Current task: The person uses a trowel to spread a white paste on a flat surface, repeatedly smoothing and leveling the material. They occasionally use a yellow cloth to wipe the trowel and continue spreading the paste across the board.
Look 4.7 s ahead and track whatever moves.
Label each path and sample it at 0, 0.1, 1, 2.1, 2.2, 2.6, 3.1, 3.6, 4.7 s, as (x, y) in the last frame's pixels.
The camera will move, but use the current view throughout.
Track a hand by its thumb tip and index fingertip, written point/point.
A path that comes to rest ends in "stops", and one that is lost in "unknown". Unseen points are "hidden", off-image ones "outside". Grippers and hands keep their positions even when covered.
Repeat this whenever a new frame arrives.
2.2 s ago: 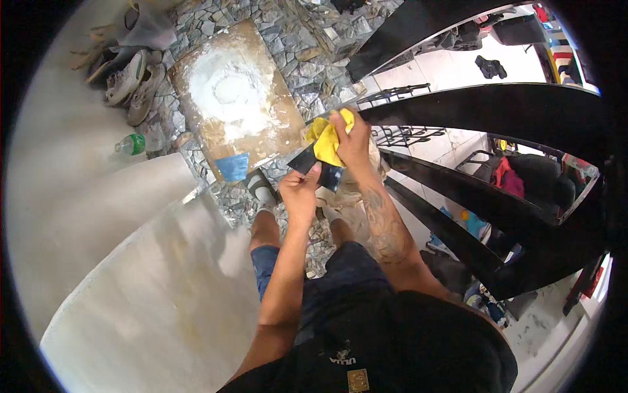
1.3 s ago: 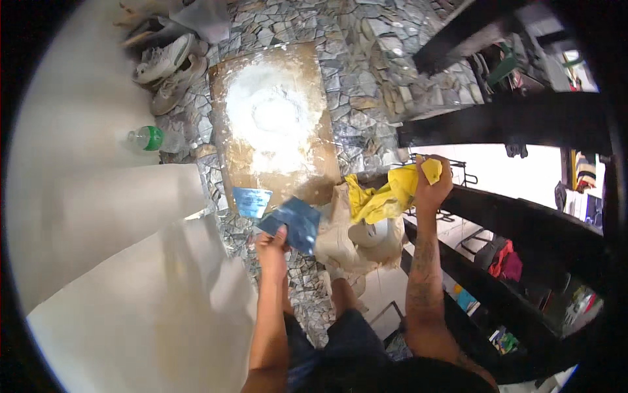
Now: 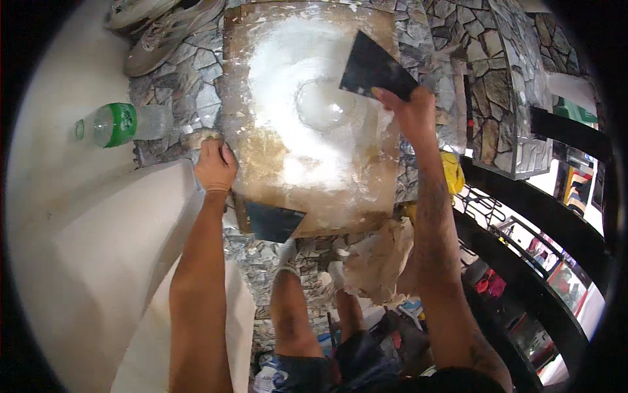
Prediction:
dark metal scraper trowel: (374, 69) (349, 66) (323, 96) (319, 100) (326, 94) (353, 87) (336, 82) (330, 89) (320, 94)
right hand: (379, 96)/(384, 96) (362, 81)/(368, 79) (350, 103)/(337, 95) (349, 99)/(333, 93) (345, 97)/(336, 90) (340, 106)/(352, 103) (324, 98)/(338, 89) (323, 105)/(344, 90) (319, 114)/(331, 99)

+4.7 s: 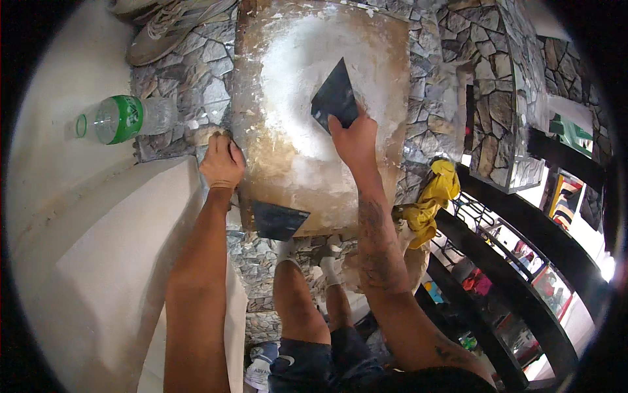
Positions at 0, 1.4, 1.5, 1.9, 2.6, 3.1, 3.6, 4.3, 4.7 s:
dark metal scraper trowel: (335, 96) (335, 94) (340, 94) (344, 101) (344, 102) (338, 112) (356, 115) (346, 118) (350, 122)
right hand: (333, 117)/(345, 103) (336, 116)/(345, 106) (340, 115)/(349, 103) (350, 123)/(361, 114) (356, 123)/(363, 114) (354, 122)/(361, 110) (372, 126)/(380, 117) (368, 120)/(370, 112) (365, 117)/(364, 111)

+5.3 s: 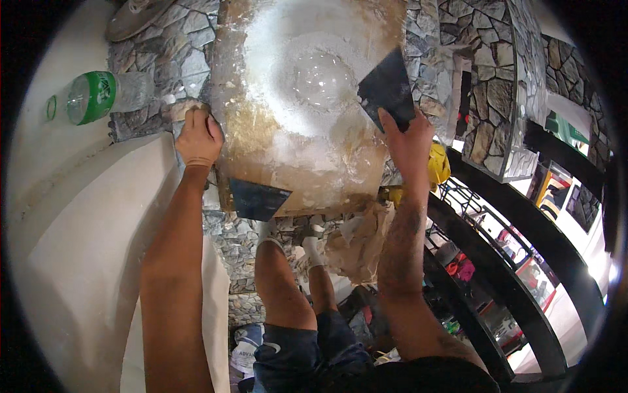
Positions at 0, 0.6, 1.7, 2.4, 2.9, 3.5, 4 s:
dark metal scraper trowel: (387, 90) (384, 97) (337, 88) (370, 83) (340, 93) (371, 82) (364, 78)
right hand: (382, 113)/(391, 108) (375, 116)/(392, 106) (347, 119)/(347, 101) (371, 109)/(373, 98) (360, 126)/(355, 100) (379, 103)/(381, 89) (372, 96)/(375, 91)

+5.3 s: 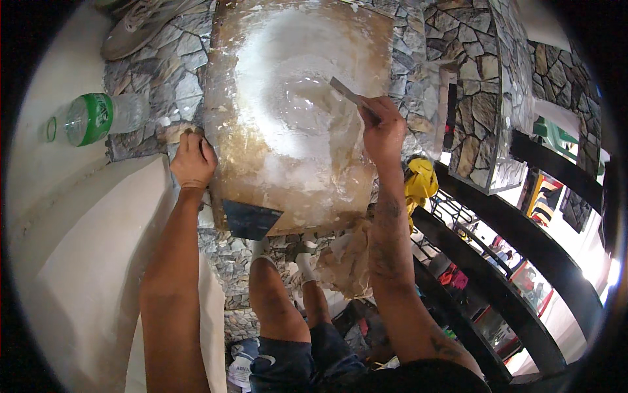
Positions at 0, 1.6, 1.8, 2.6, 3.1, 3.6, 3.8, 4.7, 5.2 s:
dark metal scraper trowel: (347, 93) (338, 82) (339, 83) (343, 82) (327, 87) (319, 98) (321, 83) (316, 89) (329, 73)
right hand: (362, 110)/(358, 98) (357, 93)/(352, 83) (354, 96)/(350, 86) (359, 91)/(351, 82) (350, 97)/(336, 87) (349, 102)/(337, 93) (344, 87)/(334, 78) (346, 91)/(331, 85) (345, 74)/(339, 68)

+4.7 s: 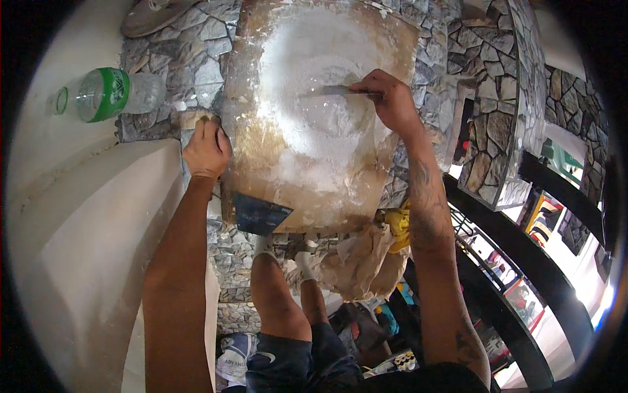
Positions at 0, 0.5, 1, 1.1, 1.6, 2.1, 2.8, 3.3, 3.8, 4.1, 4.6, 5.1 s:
dark metal scraper trowel: (339, 90) (354, 76) (336, 76) (335, 80) (347, 84) (334, 98) (351, 101) (369, 125) (342, 105) (349, 107) (359, 124) (354, 105)
right hand: (368, 95)/(354, 87) (370, 79)/(364, 72) (359, 77)/(349, 71) (362, 83)/(349, 78) (364, 106)/(366, 97) (319, 121)/(328, 114) (352, 127)/(363, 119) (384, 137)/(392, 134) (370, 105)/(366, 99) (371, 111)/(372, 105) (387, 126)/(386, 121) (381, 107)/(375, 102)

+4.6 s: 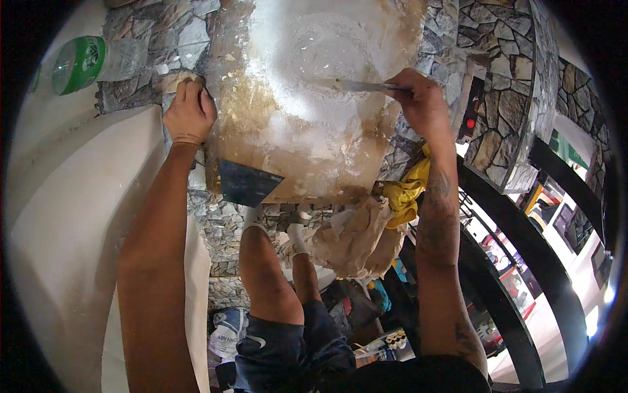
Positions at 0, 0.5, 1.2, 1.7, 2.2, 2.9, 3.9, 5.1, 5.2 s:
dark metal scraper trowel: (361, 86) (357, 65) (362, 95) (363, 84) (346, 99) (348, 94) (362, 89) (363, 77) (372, 82)
right hand: (393, 91)/(392, 85) (387, 70)/(380, 63) (376, 102)/(371, 95) (384, 97)/(384, 90) (365, 108)/(362, 100) (366, 110)/(370, 103) (377, 100)/(379, 94) (388, 84)/(385, 77) (394, 88)/(391, 80)

